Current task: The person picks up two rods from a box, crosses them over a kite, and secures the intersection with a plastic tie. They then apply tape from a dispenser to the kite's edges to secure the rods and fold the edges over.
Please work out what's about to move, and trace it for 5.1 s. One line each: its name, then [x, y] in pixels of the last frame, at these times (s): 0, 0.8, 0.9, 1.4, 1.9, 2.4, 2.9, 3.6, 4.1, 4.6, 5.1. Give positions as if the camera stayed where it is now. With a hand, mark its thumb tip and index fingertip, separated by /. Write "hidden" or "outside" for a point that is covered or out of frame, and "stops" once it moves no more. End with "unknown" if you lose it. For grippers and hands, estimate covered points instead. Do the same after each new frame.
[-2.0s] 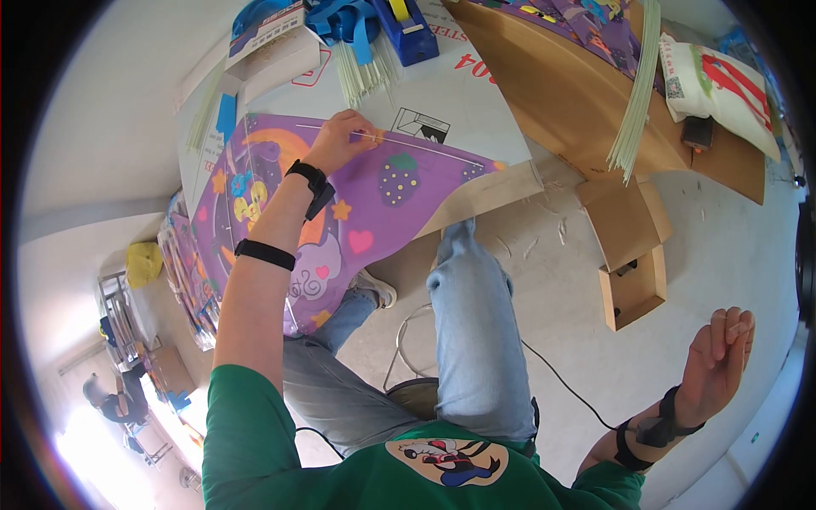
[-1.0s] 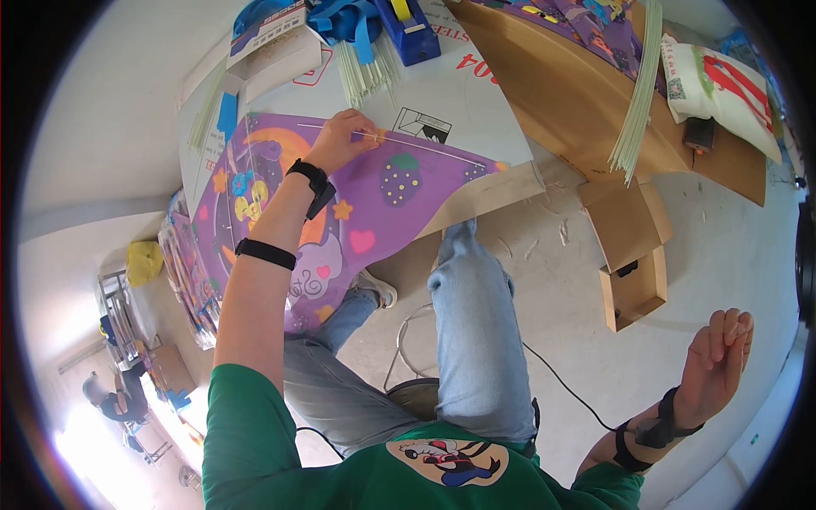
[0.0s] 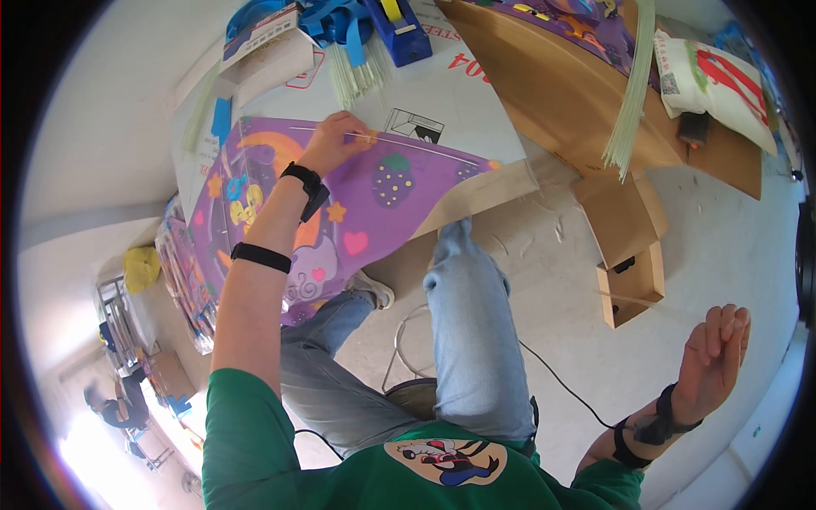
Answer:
long strip of clear tape: [650, 302] hidden hidden hidden hidden hidden hidden outside outside [422, 402] [382, 215]
left hand: [366, 147]/[364, 135] [362, 145]/[360, 137] [360, 144]/[360, 136] [358, 153]/[356, 145] [531, 387]/[541, 379] outside/[611, 478] outside/[545, 504] [404, 460]/[409, 457] [316, 424]/[316, 420] [255, 334]/[254, 328] [250, 199]/[251, 195]
right hand: [738, 332]/[734, 330] [738, 327]/[735, 325] [737, 326]/[735, 324] [745, 371]/[748, 358] unknown

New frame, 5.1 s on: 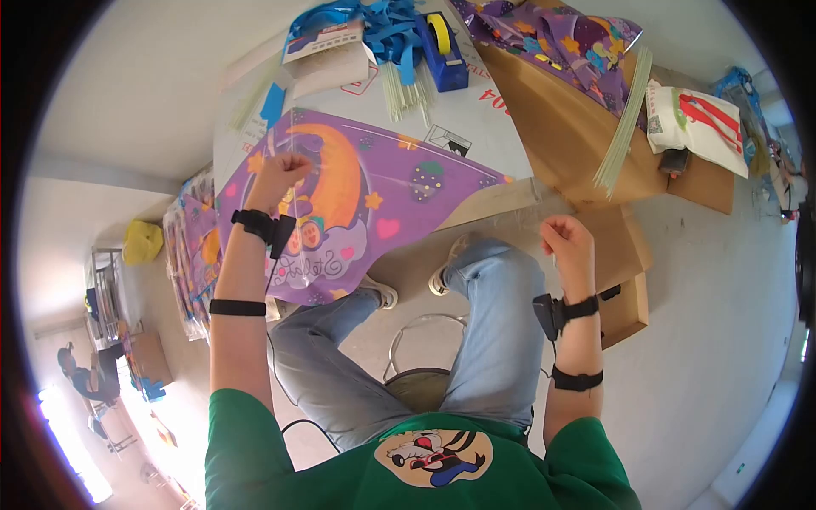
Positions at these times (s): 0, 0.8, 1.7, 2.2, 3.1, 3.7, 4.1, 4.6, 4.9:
long strip of clear tape: [427, 194] [421, 142] stops
left hand: [308, 168]/[308, 166] [324, 124]/[322, 123] [336, 124]/[334, 122] stops
right hand: [544, 227]/[544, 226] [506, 174]/[514, 168] stops

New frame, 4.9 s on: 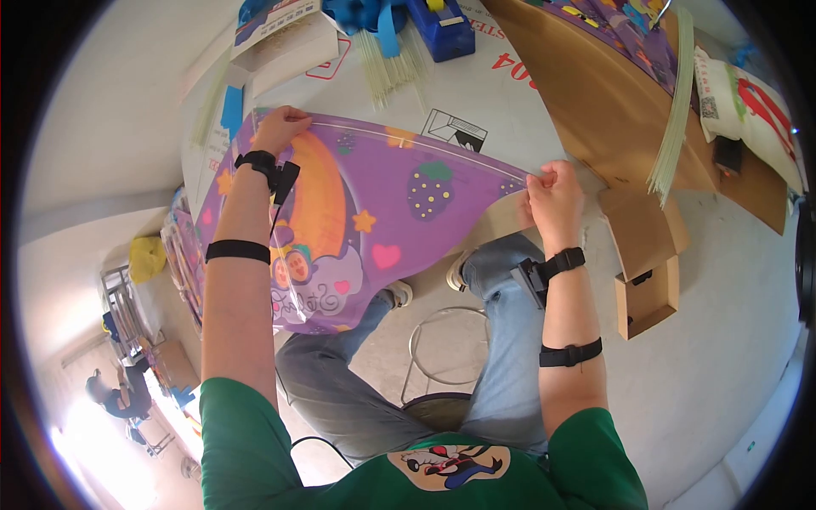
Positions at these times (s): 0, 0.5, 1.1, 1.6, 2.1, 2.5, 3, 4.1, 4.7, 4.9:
right hand: [533, 178]/[545, 172] [532, 178]/[544, 171] [533, 177]/[545, 171] [533, 177]/[546, 169] [532, 178]/[545, 168] [532, 177]/[543, 167] [531, 178]/[543, 168] [508, 217]/[525, 183] [449, 217]/[485, 171] unknown

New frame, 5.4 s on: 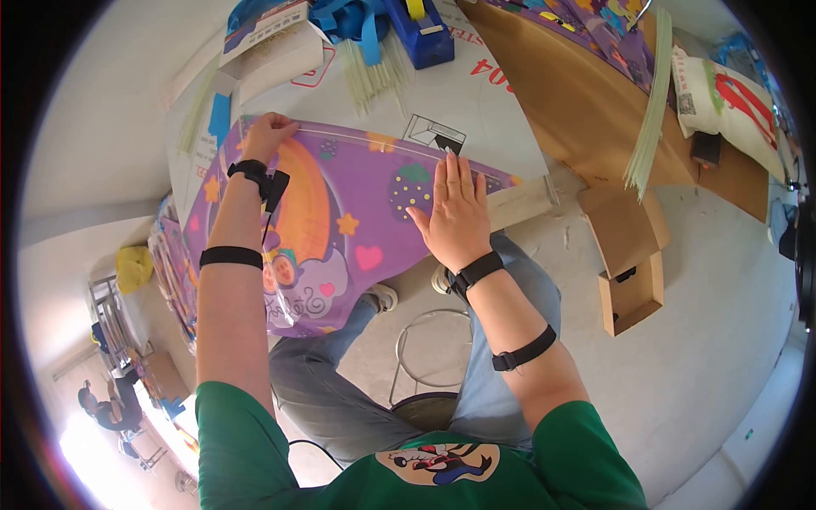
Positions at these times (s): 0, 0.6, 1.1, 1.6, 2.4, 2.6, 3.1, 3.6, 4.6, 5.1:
left hand: [295, 127]/[288, 124] [298, 130]/[288, 125] [299, 130]/[289, 127] [298, 131]/[287, 126] [295, 128]/[283, 125] [292, 128]/[280, 127] [365, 172]/[370, 135] [342, 169]/[346, 135] [298, 150]/[287, 123] [308, 157]/[298, 126]
right hand: [414, 207]/[445, 163] [370, 192]/[393, 146] unknown

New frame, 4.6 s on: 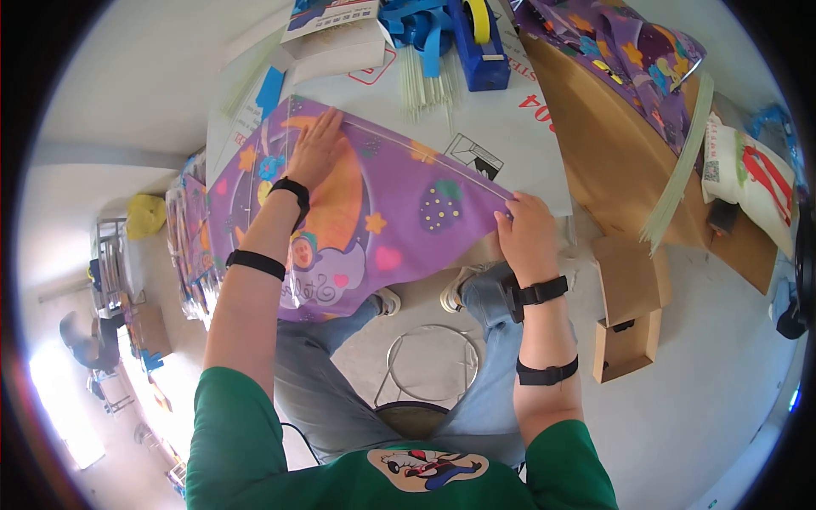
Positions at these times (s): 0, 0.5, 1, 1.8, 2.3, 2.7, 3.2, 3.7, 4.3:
purple cartoon kite: [344, 209] [345, 211] [346, 213] [360, 202] stops
left hand: [342, 141]/[337, 112] [350, 150]/[347, 119] [474, 215]/[484, 195] [516, 202]/[514, 193] [512, 201]/[511, 195] [510, 200]/[509, 194] [515, 199]/[514, 193] [497, 187]/[491, 184] [438, 165]/[433, 166]
right hand: [500, 216]/[508, 203] [541, 214]/[548, 205] [534, 210]/[534, 212] [531, 196]/[530, 187] [527, 198]/[526, 185] [529, 200]/[529, 185] [528, 199]/[530, 185] [535, 197]/[540, 189] [538, 205]/[544, 196]

